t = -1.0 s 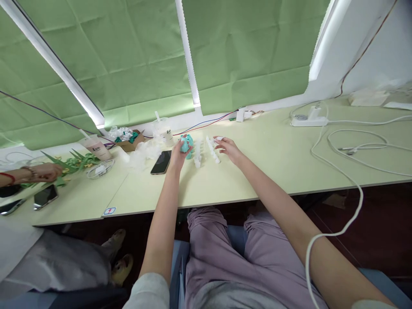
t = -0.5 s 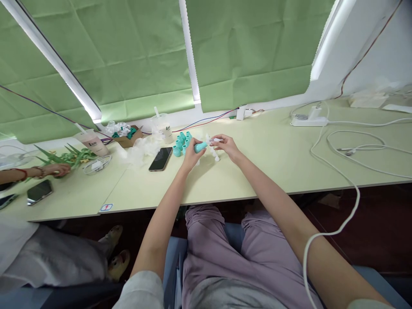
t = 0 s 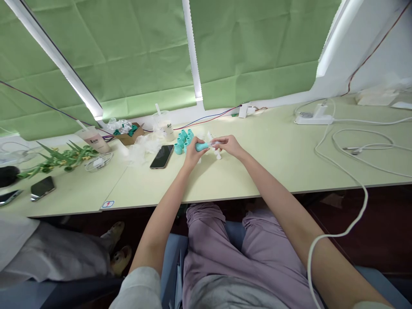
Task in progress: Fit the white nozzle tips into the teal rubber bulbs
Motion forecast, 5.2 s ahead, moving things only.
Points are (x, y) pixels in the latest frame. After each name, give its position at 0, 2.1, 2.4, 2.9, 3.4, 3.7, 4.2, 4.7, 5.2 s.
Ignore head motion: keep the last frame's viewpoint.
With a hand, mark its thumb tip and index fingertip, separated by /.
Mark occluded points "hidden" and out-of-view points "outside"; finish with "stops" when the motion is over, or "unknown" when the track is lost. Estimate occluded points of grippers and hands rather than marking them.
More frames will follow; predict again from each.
teal rubber bulb: (202, 147) (211, 142) (235, 130) (252, 126) (249, 130) (250, 130) (261, 130) stops
white nozzle with tip: (213, 145) (213, 132) (239, 122) (255, 117) (252, 121) (250, 121) (263, 121) stops
left hand: (210, 148)/(202, 144) (195, 137)/(201, 133) (178, 127)/(181, 128) (178, 134)/(182, 134) (182, 138)/(186, 137) (184, 138)/(187, 139) stops
right hand: (212, 147)/(210, 143) (206, 149)/(208, 142) (226, 131)/(234, 133) (243, 130)/(248, 132) (242, 130)/(247, 133) (244, 134)/(248, 131) (256, 135)/(263, 131) (251, 124)/(274, 113) (199, 161)/(196, 158)

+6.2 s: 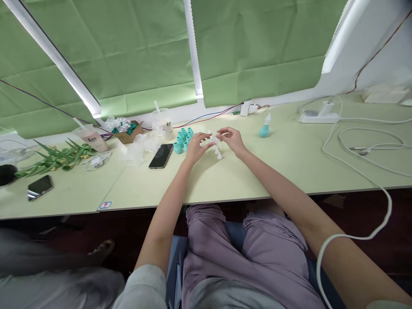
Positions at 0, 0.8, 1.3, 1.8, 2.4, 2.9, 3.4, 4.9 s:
translucent white nozzle cone: (214, 138) (205, 140) (199, 137) (184, 147) (197, 155) (197, 160) (196, 160) (201, 135)
small white nozzle tip: (220, 157) (220, 157) (220, 157) (220, 157) (220, 157) (220, 157) (219, 156) (221, 146)
left hand: (214, 142)/(213, 136) (208, 139)/(209, 136) (203, 138)/(201, 133) (186, 138)/(184, 141) (201, 159)/(200, 155) (200, 164)/(198, 161) (200, 164)/(198, 159) (205, 137)/(200, 135)
right hand: (215, 135)/(217, 133) (224, 146)/(222, 145) (220, 145)/(217, 145) (220, 144)/(217, 144) (220, 145)/(217, 146) (218, 147)/(217, 147) (218, 156)/(217, 152) (223, 148)/(221, 146)

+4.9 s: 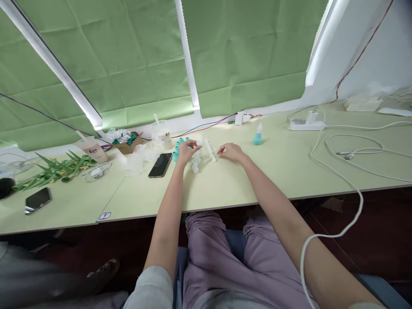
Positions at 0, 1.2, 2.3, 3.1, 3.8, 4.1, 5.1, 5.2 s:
translucent white nozzle cone: (198, 145) (207, 150) (208, 148) stops
small white nozzle tip: (218, 154) (209, 149) (208, 143) stops
left hand: (202, 146)/(198, 145) (208, 152)/(208, 151) (207, 149)/(208, 148) (207, 147)/(207, 147) stops
right hand: (220, 156)/(218, 155) (208, 150)/(209, 149) (210, 149)/(211, 146) (209, 148)/(211, 146) (209, 148)/(210, 145) (209, 149)/(210, 146) (208, 145)/(207, 142) (208, 145)/(206, 141)

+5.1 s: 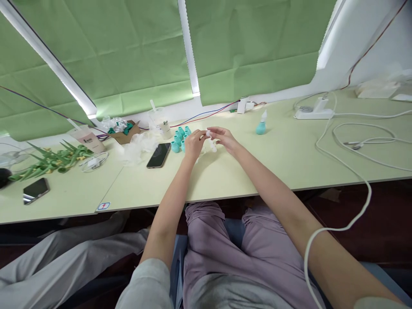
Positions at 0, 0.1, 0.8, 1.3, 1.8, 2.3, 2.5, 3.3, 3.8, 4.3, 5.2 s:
translucent white nozzle cone: (208, 134) (208, 134) (235, 134) (239, 136) stops
small white nozzle tip: (208, 131) (208, 132) hidden hidden hidden hidden (240, 133) stops
translucent white nozzle cone: hidden hidden hidden hidden hidden hidden (196, 153) (204, 136) (194, 135) (194, 136) (202, 137)
left hand: (206, 134)/(207, 134) (207, 134)/(207, 134) (195, 132)/(195, 137) (196, 137)/(196, 140) (197, 138)/(196, 141) (196, 137)/(195, 141) (195, 136)/(195, 140) (205, 136)/(205, 135) (194, 128)/(196, 129) (194, 129)/(197, 131) (203, 135)/(205, 136)
right hand: (209, 134)/(207, 131) (209, 134)/(206, 130) (236, 136)/(233, 134) (242, 136)/(237, 138) (242, 137)/(239, 127) (230, 132)/(232, 125) (196, 154)/(195, 148) (206, 132)/(207, 127) (205, 152)/(204, 154) (205, 152)/(204, 154) (207, 135)/(204, 134)

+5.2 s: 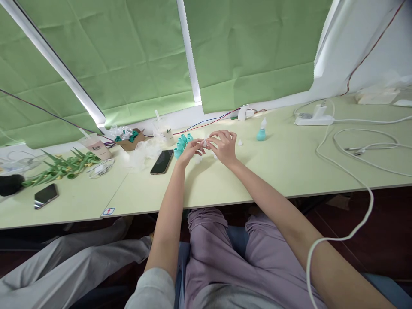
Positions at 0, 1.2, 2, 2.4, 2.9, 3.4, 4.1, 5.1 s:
translucent white nozzle cone: (240, 142) (240, 142) (240, 142) (240, 142) (240, 142) (239, 142) (213, 141) (216, 144)
small white nozzle tip: (240, 140) (240, 140) (240, 140) (240, 140) (240, 140) (229, 140) (212, 141) (215, 143)
left hand: (205, 142)/(206, 143) (205, 141)/(207, 145) (209, 146)/(210, 146) (208, 144)/(209, 148) (208, 144)/(209, 146) (207, 146)/(207, 143) (208, 145)/(208, 143) (213, 147)/(213, 144)
right hand: (208, 142)/(206, 141) (208, 141)/(205, 134) (207, 142)/(206, 141) (207, 142)/(206, 140) (208, 139)/(205, 138) (239, 143)/(236, 142) (213, 143)/(216, 142) (213, 145)/(215, 143)

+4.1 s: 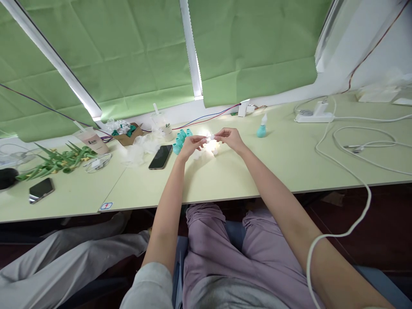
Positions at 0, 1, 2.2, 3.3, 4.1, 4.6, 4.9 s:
translucent white nozzle cone: (213, 136) (215, 139) (217, 142) (224, 128) (219, 134) (218, 135) (217, 137)
small white nozzle tip: (212, 136) (215, 138) (216, 141) (223, 128) (220, 133) stops
translucent white nozzle cone: (207, 139) (210, 141) (211, 144) (200, 134) hidden hidden hidden
teal rubber bulb: hidden (177, 149) (177, 149) (177, 149) (180, 146) (179, 135) (191, 136)
left hand: (207, 141)/(207, 139) (213, 142)/(212, 140) (216, 143)/(215, 143) (201, 134)/(201, 131) (186, 148)/(185, 144) (174, 126)/(179, 127) (197, 135)/(194, 134)
right hand: (213, 138)/(216, 137) (212, 141)/(214, 139) (215, 144)/(217, 142) (220, 129)/(222, 125) (218, 134)/(217, 132) (215, 138)/(215, 135) (213, 138)/(214, 136)

